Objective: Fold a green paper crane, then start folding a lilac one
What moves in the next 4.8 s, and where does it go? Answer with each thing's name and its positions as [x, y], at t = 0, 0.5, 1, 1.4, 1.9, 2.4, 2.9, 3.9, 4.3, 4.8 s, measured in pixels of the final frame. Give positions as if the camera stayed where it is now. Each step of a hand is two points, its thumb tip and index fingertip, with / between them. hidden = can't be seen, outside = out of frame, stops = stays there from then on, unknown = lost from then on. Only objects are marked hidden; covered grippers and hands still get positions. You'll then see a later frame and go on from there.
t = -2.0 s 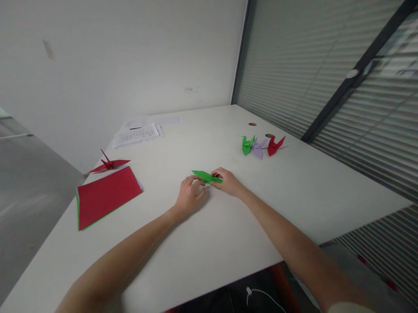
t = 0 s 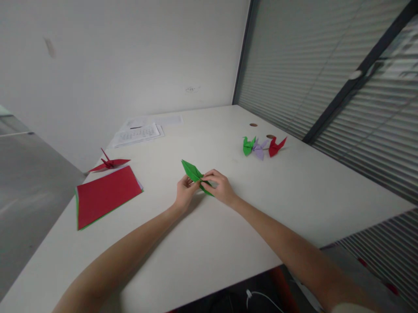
left hand: [202, 180]/[199, 176] [203, 181]/[201, 179] [203, 182]/[200, 180] [200, 179]/[202, 180] [201, 179]/[205, 182] [203, 179]/[206, 179] [203, 178]/[207, 181] [204, 181]/[202, 181] [203, 179]/[200, 181] [204, 180]/[198, 180]
right hand: [203, 183]/[200, 182] [204, 180]/[204, 180] [202, 181]/[203, 183] [204, 178]/[204, 180] [206, 177]/[205, 179] [205, 177]/[203, 179] [205, 176]/[205, 178] [204, 178]/[206, 180] [203, 179]/[207, 177] [204, 178]/[206, 171]

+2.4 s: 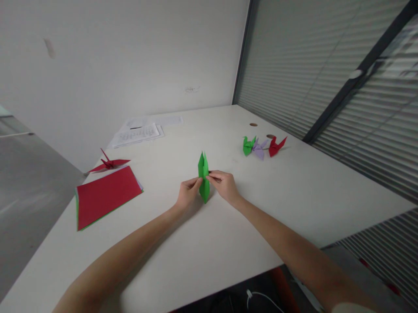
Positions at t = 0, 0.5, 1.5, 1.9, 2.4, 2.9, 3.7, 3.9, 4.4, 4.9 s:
partly folded green paper crane: [204, 178] [205, 178] [204, 181] [203, 180] [204, 181] [203, 185] [202, 195] [202, 196] [202, 194] [206, 190]
left hand: [204, 179]/[207, 179] [204, 179]/[208, 181] [204, 181]/[203, 181] [204, 179]/[200, 181] [205, 180]/[198, 180] [203, 178]/[200, 176] [194, 174]/[191, 171] [193, 171]/[191, 172] [193, 171]/[189, 166] [194, 170]/[190, 167]
right hand: [206, 177]/[203, 179] [205, 176]/[206, 178] [204, 178]/[207, 180] [204, 179]/[208, 177] [204, 178]/[207, 171] [202, 184]/[203, 177] [200, 193]/[198, 184] stops

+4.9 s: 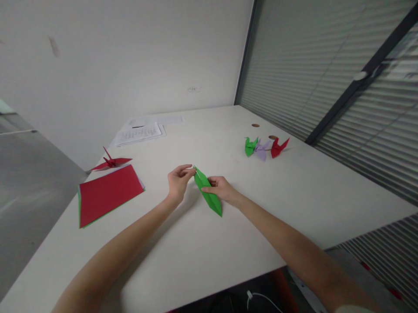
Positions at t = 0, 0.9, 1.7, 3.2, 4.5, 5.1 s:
left hand: [196, 170]/[192, 166] [204, 175]/[202, 180] [201, 173]/[202, 181] [211, 182]/[209, 187] [215, 187]/[217, 195] [216, 191]/[218, 196]
right hand: [201, 191]/[201, 186] [204, 189]/[208, 187] [203, 191]/[206, 191] [206, 180]/[208, 191] [206, 179]/[210, 190] [205, 181]/[206, 189]

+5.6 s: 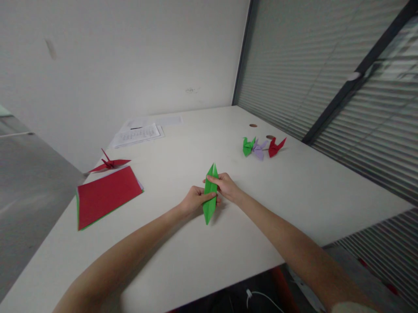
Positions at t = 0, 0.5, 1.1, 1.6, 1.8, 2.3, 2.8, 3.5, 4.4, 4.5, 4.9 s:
partly folded green paper crane: [210, 193] [215, 187] [216, 186] [216, 186] [212, 191] [202, 181] [207, 178] stops
left hand: [217, 194]/[218, 200] [221, 201]/[219, 205] [222, 203]/[223, 198] [213, 186]/[215, 186] [213, 189]/[212, 189] [203, 179]/[198, 171] [204, 183]/[205, 173] [205, 183]/[207, 178] [206, 180]/[203, 178] stops
right hand: [206, 177]/[205, 183] [210, 170]/[211, 176] [212, 170]/[212, 174] [212, 169]/[212, 174] [206, 176]/[207, 182] [208, 181]/[203, 177] [212, 178]/[208, 175] [213, 178]/[207, 175] [210, 180]/[208, 177] [210, 178]/[209, 177] [206, 176]/[209, 176]

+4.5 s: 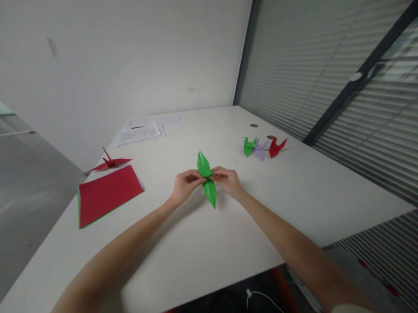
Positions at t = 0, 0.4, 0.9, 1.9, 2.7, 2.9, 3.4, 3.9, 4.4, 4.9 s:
partly folded green paper crane: [207, 179] [207, 179] [206, 180] [206, 188] [207, 190] [206, 190] [209, 186] [209, 182] [201, 181] [208, 178]
left hand: [207, 180]/[202, 179] [207, 179]/[201, 176] [205, 176]/[198, 165] [201, 172]/[201, 177] [198, 169]/[199, 173] [197, 168]/[198, 172] [208, 184]/[203, 185] [210, 178]/[211, 184] [201, 172]/[199, 170] [207, 181]/[206, 176]
right hand: [210, 178]/[209, 176] [207, 176]/[209, 176] [207, 175]/[209, 177] [202, 180]/[204, 181] [202, 181]/[205, 190] [202, 183]/[207, 192] [204, 178]/[206, 188] [206, 183]/[211, 188] [206, 183]/[200, 178] [212, 177]/[208, 174]

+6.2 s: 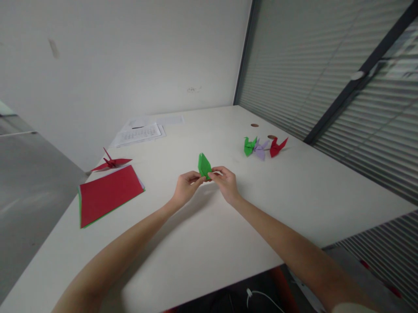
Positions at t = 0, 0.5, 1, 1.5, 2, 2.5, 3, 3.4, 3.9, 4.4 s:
partly folded green paper crane: [204, 169] [204, 170] [202, 176] [202, 177] [201, 178] [200, 176] [198, 177] [198, 177] [202, 171] [207, 177]
left hand: [207, 178]/[205, 179] [206, 178]/[204, 175] [205, 177]/[203, 179] [203, 174]/[204, 178] [202, 174]/[204, 178] [201, 173]/[202, 180] [196, 168]/[196, 175] [195, 166]/[195, 171] [208, 181]/[204, 182] [212, 189]/[205, 190]
right hand: [208, 174]/[211, 172] [205, 177]/[206, 172] [205, 177]/[203, 181] [207, 177]/[202, 169] [206, 178]/[201, 169] [202, 181]/[205, 186] [202, 181]/[203, 188] [202, 181]/[205, 190] [206, 176]/[207, 187] [207, 175]/[216, 185]

